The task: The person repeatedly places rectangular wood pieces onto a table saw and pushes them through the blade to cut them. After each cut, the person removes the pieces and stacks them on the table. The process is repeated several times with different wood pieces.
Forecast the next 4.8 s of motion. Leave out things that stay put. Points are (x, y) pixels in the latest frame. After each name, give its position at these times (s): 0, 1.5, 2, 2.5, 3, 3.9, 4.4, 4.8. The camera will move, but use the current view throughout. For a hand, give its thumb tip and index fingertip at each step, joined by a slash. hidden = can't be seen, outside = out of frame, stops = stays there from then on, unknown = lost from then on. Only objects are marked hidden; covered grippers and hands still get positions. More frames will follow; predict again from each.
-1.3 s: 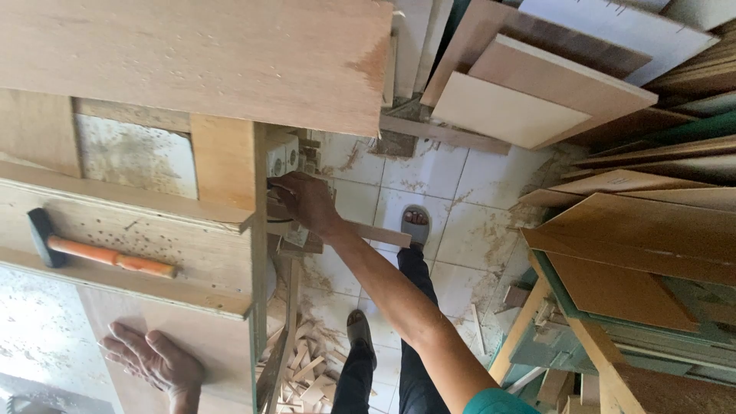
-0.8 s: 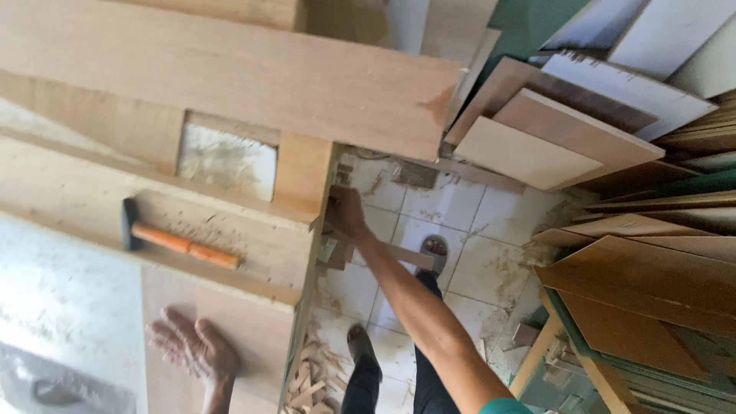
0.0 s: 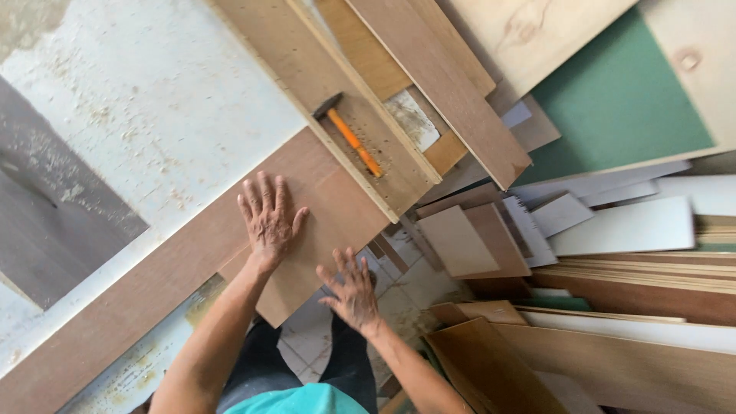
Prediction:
wide rectangular plywood push block: (316, 244) (306, 228) (297, 215) (286, 207) (274, 192) (255, 168) (244, 153) (227, 137)
long plywood strip: (144, 287) (147, 270) (136, 252) (108, 250) (105, 231) (57, 215) (68, 188) (25, 179)
left hand: (309, 211)/(280, 180) (285, 195)/(274, 161) (271, 181)/(261, 147) (252, 169)/(243, 137) (249, 157)/(239, 123) (228, 132)/(216, 96) (214, 118)/(203, 81) (200, 102)/(187, 64)
right hand: (320, 298)/(317, 267) (300, 287)/(286, 231) (288, 273)/(276, 218) (285, 265)/(264, 208) (266, 253)/(255, 195) (248, 229)/(233, 170) (233, 216)/(219, 156) (219, 200)/(203, 139)

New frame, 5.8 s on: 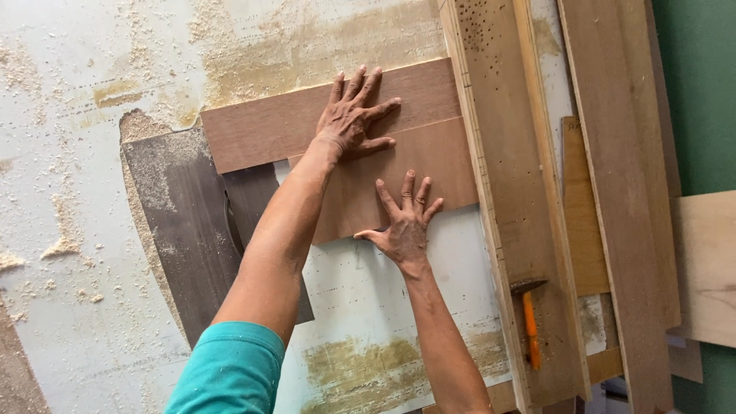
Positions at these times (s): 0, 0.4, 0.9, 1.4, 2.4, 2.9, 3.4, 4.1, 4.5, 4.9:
wide rectangular plywood push block: (391, 182) (383, 171) (381, 170) (381, 170) (391, 368) (388, 393) (388, 393) (388, 393) (388, 393) (392, 387)
long plywood strip: (54, 270) (54, 270) (54, 270) (54, 270) outside outside outside (197, 346) (199, 366) (243, 320)
short cut plywood piece: (331, 115) (314, 102) (503, 99) (508, 125) (526, 188) stops
left hand: (394, 144)/(400, 99) (381, 96)/(376, 55) (529, 191)/(560, 176) outside outside outside outside (270, 408)/(237, 387) (233, 400)/(219, 358) (140, 412)/(139, 343)
right hand: (353, 236)/(379, 180) (353, 230)/(373, 171) (529, 232)/(538, 227) (541, 259)/(574, 262) (345, 398)/(378, 360) outside outside (463, 293)/(465, 280) (460, 401)/(471, 400) outside

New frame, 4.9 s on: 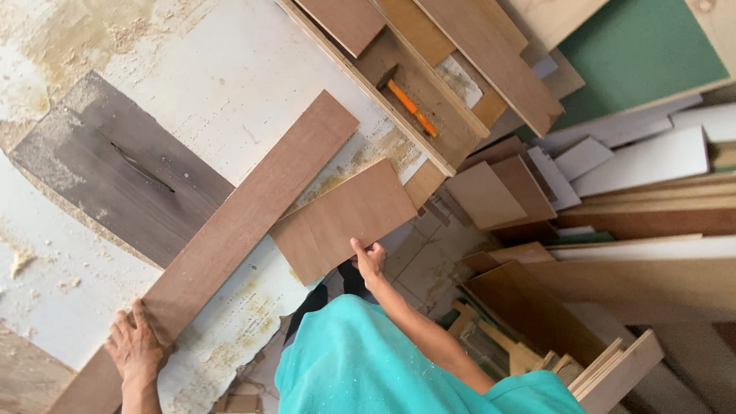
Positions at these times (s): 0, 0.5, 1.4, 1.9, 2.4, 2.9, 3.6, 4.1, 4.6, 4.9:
wide rectangular plywood push block: (343, 221) (365, 208) (352, 182) (355, 185) (356, 182) (353, 176) (349, 171) (348, 169) (336, 160) (324, 151)
long plywood strip: (213, 253) (208, 239) (220, 229) (208, 232) (223, 207) (224, 210) (220, 200) (213, 203) (185, 213) (169, 203)
left hand: (172, 348)/(134, 299) (179, 320)/(144, 264) (186, 322)/(147, 265) (291, 195)/(268, 162) (319, 147)/(306, 125) (331, 153)/(307, 124) (334, 147)/(307, 119) (333, 142)/(307, 118) (321, 135)/(293, 109) (314, 126)/(286, 98)
right hand: (351, 239)/(359, 246) (386, 219)/(389, 224) (370, 197)/(378, 208) (375, 199)/(398, 197) (374, 201)/(390, 202) (380, 183)/(390, 195) (350, 235)/(343, 193) (350, 234)/(341, 192) (340, 227)/(329, 184) (331, 219)/(321, 176)

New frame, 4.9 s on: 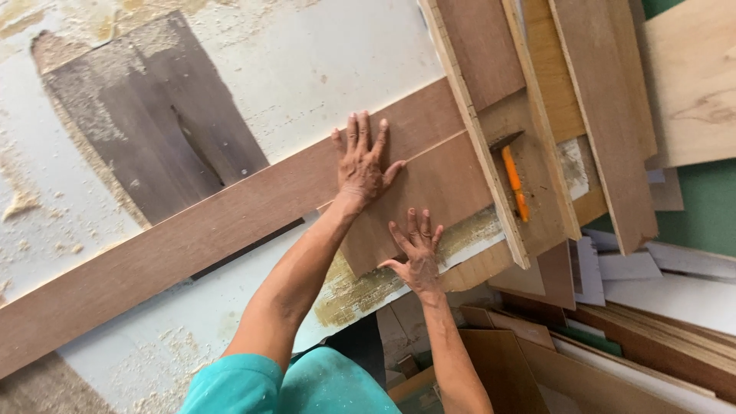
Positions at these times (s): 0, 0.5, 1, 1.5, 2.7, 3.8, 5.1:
wide rectangular plywood push block: (408, 202) (404, 189) (398, 175) (388, 157) (355, 84) (318, 11) (318, 61)
long plywood strip: (224, 225) (222, 204) (208, 189) (204, 167) (44, 193) (44, 193) outside
short cut plywood piece: hidden hidden hidden hidden (295, 50) outside outside
left hand: (404, 165)/(386, 123) (397, 150)/(377, 108) (392, 135)/(371, 91) (385, 115)/(362, 69) (352, 39)/outside (498, 29)/outside (91, 262)/(46, 196)
right hand: (380, 268)/(389, 222) (374, 255)/(382, 208) (368, 242)/(376, 196) (359, 226)/(371, 179) (328, 167)/(338, 111) (488, 86)/(488, 82) (325, 126)/(329, 66)

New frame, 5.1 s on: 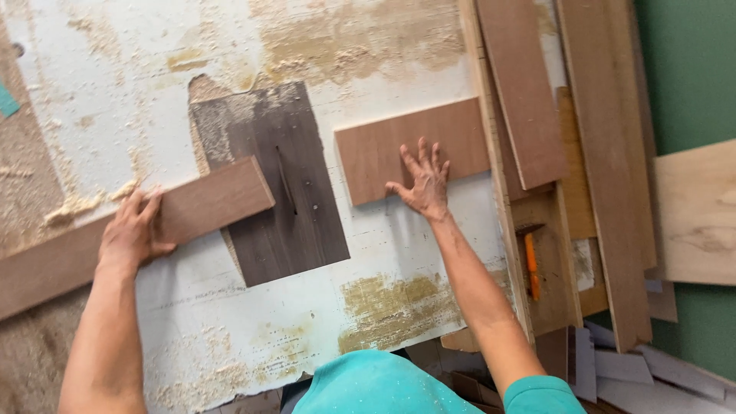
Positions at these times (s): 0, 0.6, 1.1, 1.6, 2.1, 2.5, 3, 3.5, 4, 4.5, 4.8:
wide rectangular plywood push block: (412, 151) (410, 360) (418, 376) (459, 384) (461, 340) (468, 328) (480, 329) (465, 308) (456, 294) (448, 262) (443, 248)
long plywood strip: (127, 236) (155, 378) outside (347, 365) (380, 336) (380, 341) (372, 331) (353, 298) (336, 289) (308, 252) (306, 233)
left hand: (170, 252)/(158, 192) (202, 359)/(196, 300) (288, 377)/(292, 335) (397, 308)/(403, 273) (419, 288)/(425, 253) (434, 285)/(427, 251) (448, 292)/(434, 249) (447, 276)/(433, 237) (442, 263)/(429, 224) (437, 232)/(423, 193) (435, 219)/(420, 180)
right hand: (386, 185)/(403, 144) (379, 348)/(396, 320) (410, 360)/(416, 359) (439, 379)/(437, 374) (437, 350)/(437, 347) (438, 339)/(447, 340) (437, 343)/(472, 334) (430, 334)/(446, 309) (425, 325)/(440, 297) (420, 299)/(435, 269) (418, 286)/(431, 255)

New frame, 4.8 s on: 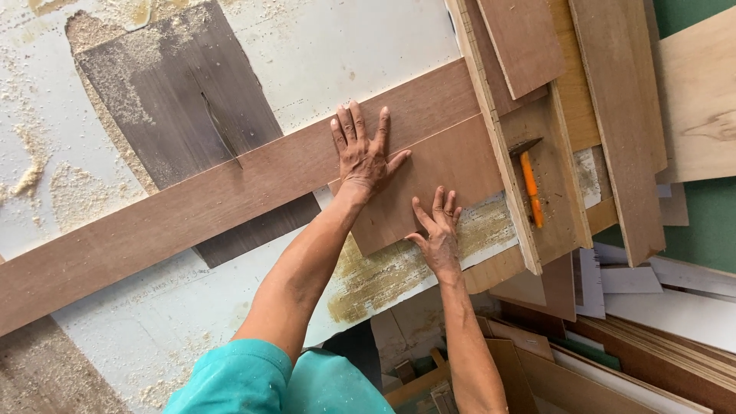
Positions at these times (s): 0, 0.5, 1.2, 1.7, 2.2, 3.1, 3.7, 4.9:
wide rectangular plywood push block: (420, 184) (412, 157) (405, 129) (380, 68) (357, 43) (366, 44) (403, 225) (398, 236)
long plywood strip: (236, 191) (230, 155) (93, 166) (93, 166) (93, 166) (93, 166) (22, 249) outside
short cut plywood piece: hidden hidden (339, 77) (306, 7) outside outside outside hidden
left hand: (411, 155)/(386, 110) (402, 126)/(377, 77) (394, 96)/(366, 44) (365, 18)/outside outside (376, 210)/(370, 208) (117, 238)/(68, 173) (195, 388)/(189, 330)
right hand: (404, 236)/(413, 199) (396, 212)/(405, 174) (390, 188)/(398, 145) (363, 130)/(371, 80) (348, 109)/(356, 57) (350, 113)/(362, 61) (396, 285)/(402, 251) (310, 265)/(336, 215)

